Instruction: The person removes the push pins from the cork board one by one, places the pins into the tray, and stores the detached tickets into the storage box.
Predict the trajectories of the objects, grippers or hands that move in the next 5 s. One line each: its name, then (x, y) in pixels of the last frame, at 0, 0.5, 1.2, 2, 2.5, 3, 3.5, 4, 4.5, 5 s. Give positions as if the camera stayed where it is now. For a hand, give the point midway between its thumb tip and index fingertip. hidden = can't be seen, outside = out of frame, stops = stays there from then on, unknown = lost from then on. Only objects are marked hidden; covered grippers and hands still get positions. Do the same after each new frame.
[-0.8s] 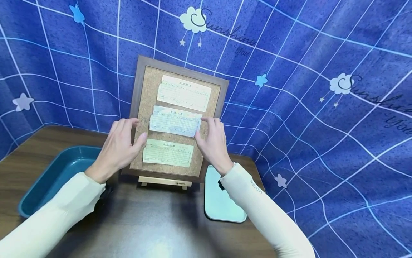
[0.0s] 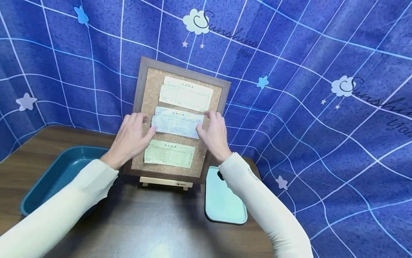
left hand: (146, 122) (149, 116) (152, 111) (152, 104) (152, 99) (152, 97) (154, 97) (156, 95) stops
right hand: (197, 118) (196, 113) (188, 109) (190, 100) (187, 93) (184, 88) (182, 86) (182, 86) stops

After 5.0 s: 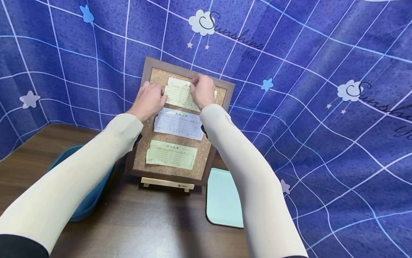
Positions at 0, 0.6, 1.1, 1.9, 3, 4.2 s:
cream paper ticket: (189, 95) (189, 95) (189, 95) (187, 94) (170, 86) (132, 75)
white push pin: (191, 85) (190, 85) (190, 85) (192, 85) (203, 90) (220, 111)
left hand: (159, 95) (160, 95) (160, 95) (156, 93) (136, 84) (92, 70)
right hand: (188, 84) (188, 84) (188, 84) (189, 85) (201, 91) (217, 113)

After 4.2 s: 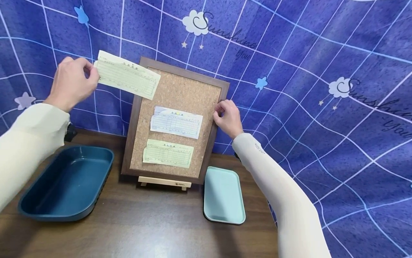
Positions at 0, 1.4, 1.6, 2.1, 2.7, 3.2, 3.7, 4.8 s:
cream paper ticket: (127, 75) (82, 131) (80, 140) (80, 157) (78, 168) (80, 172) (77, 174) (79, 178)
white push pin: (215, 110) (226, 131) (227, 135) (225, 144) (221, 161) (218, 176) (214, 187) (210, 199)
left hand: (88, 71) (70, 101) (74, 111) (79, 128) (82, 140) (82, 145) (81, 148) (76, 153)
right hand: (212, 111) (223, 131) (223, 135) (221, 144) (218, 161) (213, 177) (210, 188) (207, 201)

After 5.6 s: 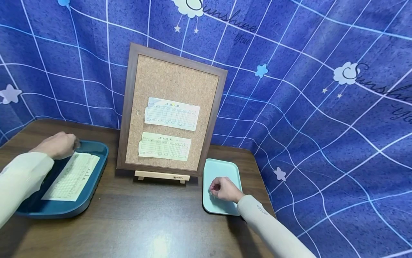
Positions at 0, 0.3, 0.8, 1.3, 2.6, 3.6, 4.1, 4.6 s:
left hand: (69, 150) (73, 147) (90, 139) (100, 138) (113, 130) (126, 126) (131, 122) (136, 120)
right hand: (207, 192) (208, 184) (209, 170) (209, 162) (203, 148) (192, 137) (187, 129) (180, 118)

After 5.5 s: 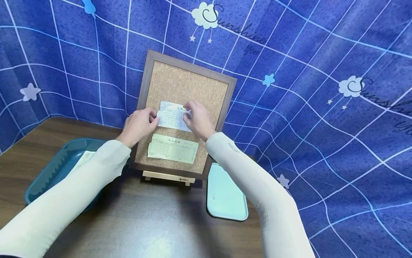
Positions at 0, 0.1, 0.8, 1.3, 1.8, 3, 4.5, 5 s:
light blue paper ticket: (182, 118) (182, 118) (181, 118) (181, 119) (181, 119) (180, 119) (167, 111) (161, 111)
yellow push pin: (184, 109) (184, 109) (182, 109) (182, 109) (182, 109) (185, 113) (199, 123) (204, 128)
left hand: (153, 117) (153, 117) (153, 114) (154, 115) (154, 115) (154, 114) (135, 107) (128, 107)
right hand: (179, 112) (179, 111) (178, 110) (178, 110) (178, 110) (182, 114) (197, 123) (202, 129)

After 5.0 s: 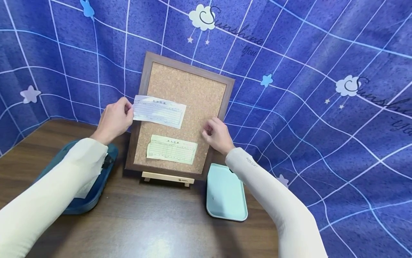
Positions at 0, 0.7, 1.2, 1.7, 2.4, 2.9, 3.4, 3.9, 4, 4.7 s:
light blue paper ticket: (160, 112) (147, 109) (136, 110) (120, 114) (93, 125) (83, 139) (85, 142) (84, 147) (86, 148) (88, 162)
yellow push pin: (203, 129) (212, 134) (217, 142) (222, 149) (224, 159) (221, 165) (220, 170) (222, 173) (221, 173) (218, 185)
left hand: (126, 109) (112, 106) (99, 111) (81, 114) (54, 122) (48, 126) (48, 132) (53, 138) (55, 141) (63, 160)
right hand: (200, 130) (209, 135) (214, 140) (219, 149) (221, 159) (218, 165) (217, 170) (218, 173) (218, 174) (215, 185)

